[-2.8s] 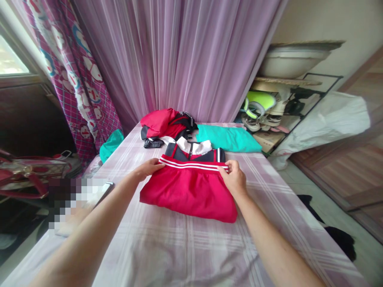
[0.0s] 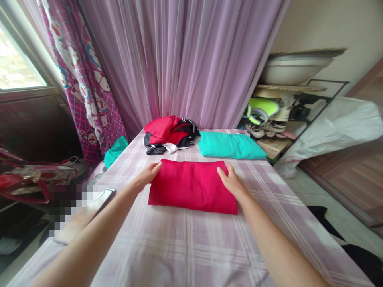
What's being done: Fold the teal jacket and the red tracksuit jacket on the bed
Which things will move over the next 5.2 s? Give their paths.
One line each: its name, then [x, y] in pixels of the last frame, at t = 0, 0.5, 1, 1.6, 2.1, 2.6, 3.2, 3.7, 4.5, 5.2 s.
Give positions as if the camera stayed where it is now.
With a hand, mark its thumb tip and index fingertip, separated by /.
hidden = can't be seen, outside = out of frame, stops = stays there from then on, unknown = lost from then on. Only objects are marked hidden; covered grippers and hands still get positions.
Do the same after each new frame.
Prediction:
red tracksuit jacket with striped hem: [193, 186] [191, 187] [191, 187] [191, 187] [191, 187] [192, 189] [192, 187] [217, 138] [232, 137] [230, 140]
left hand: [164, 162]/[162, 165] [178, 167]/[176, 158] [182, 173]/[181, 164] [169, 176]/[166, 166] [160, 182]/[160, 175] [157, 184]/[154, 180] [158, 181]/[159, 180] [189, 133]/[188, 132] [183, 161]/[182, 159] [167, 149]/[167, 153]
right hand: [218, 167]/[223, 161] [201, 164]/[201, 153] [200, 175]/[203, 166] [216, 178]/[218, 170] [224, 187]/[225, 180] [230, 189]/[231, 190] [228, 186]/[226, 186] [248, 129]/[247, 129] [216, 150]/[216, 144] [207, 168]/[203, 166]

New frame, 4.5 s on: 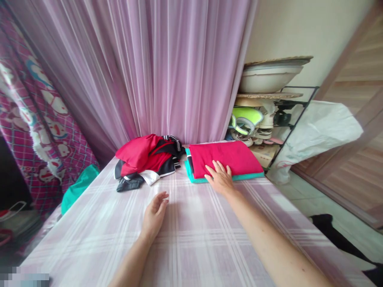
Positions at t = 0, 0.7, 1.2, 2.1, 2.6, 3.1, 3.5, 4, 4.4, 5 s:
red, white and navy tracksuit jacket with badge: [139, 152] [139, 152] [140, 153] [145, 195] [144, 195] [150, 191] [186, 207] [171, 210] [179, 203] [176, 192]
left hand: [166, 200]/[166, 194] [142, 185]/[145, 189] [131, 167]/[131, 168] [137, 241]/[139, 242] [105, 228]/[112, 225] [103, 229]/[110, 226] [100, 229]/[105, 223] [101, 229]/[106, 223] [102, 228]/[107, 223] [104, 230]/[108, 224]
right hand: [207, 174]/[206, 166] [198, 205]/[194, 201] [198, 203]/[193, 200] [200, 203]/[195, 200] [150, 216]/[152, 204] [162, 198]/[162, 198] [216, 196]/[216, 186] [155, 235]/[155, 238] [182, 170]/[179, 162] [189, 235]/[188, 236]

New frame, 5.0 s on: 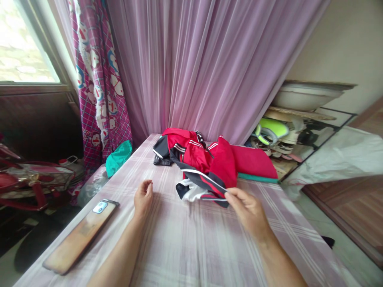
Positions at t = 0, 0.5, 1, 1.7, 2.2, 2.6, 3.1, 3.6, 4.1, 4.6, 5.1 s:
red, white and navy tracksuit jacket with badge: [211, 169] [221, 184] [215, 182] [221, 179] [209, 225] [210, 228] [198, 190] [192, 195] [195, 192] [191, 190] [182, 176]
left hand: [151, 184]/[151, 182] [153, 184]/[154, 183] [189, 171]/[183, 163] [142, 145]/[138, 143] [166, 191]/[165, 189] [177, 203]/[173, 205] [155, 123]/[149, 112] [158, 192]/[157, 191] [158, 191]/[155, 189] [154, 211]/[156, 190] [147, 185]/[147, 192]
right hand: [223, 193]/[219, 196] [270, 199]/[272, 192] [241, 199]/[237, 198] [289, 160]/[277, 154] [261, 197]/[254, 192] [276, 204]/[280, 206] [260, 134]/[256, 126] [259, 199]/[255, 194] [251, 138]/[260, 122] [250, 217]/[250, 222] [223, 164]/[221, 164]

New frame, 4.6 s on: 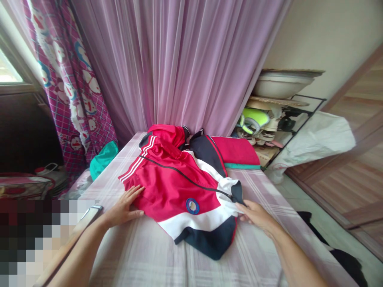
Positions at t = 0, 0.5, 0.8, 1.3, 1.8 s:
red, white and navy tracksuit jacket with badge: [180, 185] [168, 172] [165, 173] [179, 185] [177, 196]
left hand: [142, 210]/[144, 189] [132, 185]/[134, 192] [135, 188]/[137, 194] [159, 206]/[155, 213] [157, 184]/[154, 189]
right hand: [236, 203]/[236, 208] [206, 156]/[205, 156] [192, 204]/[193, 202] [253, 185]/[257, 189] [194, 170]/[200, 153]

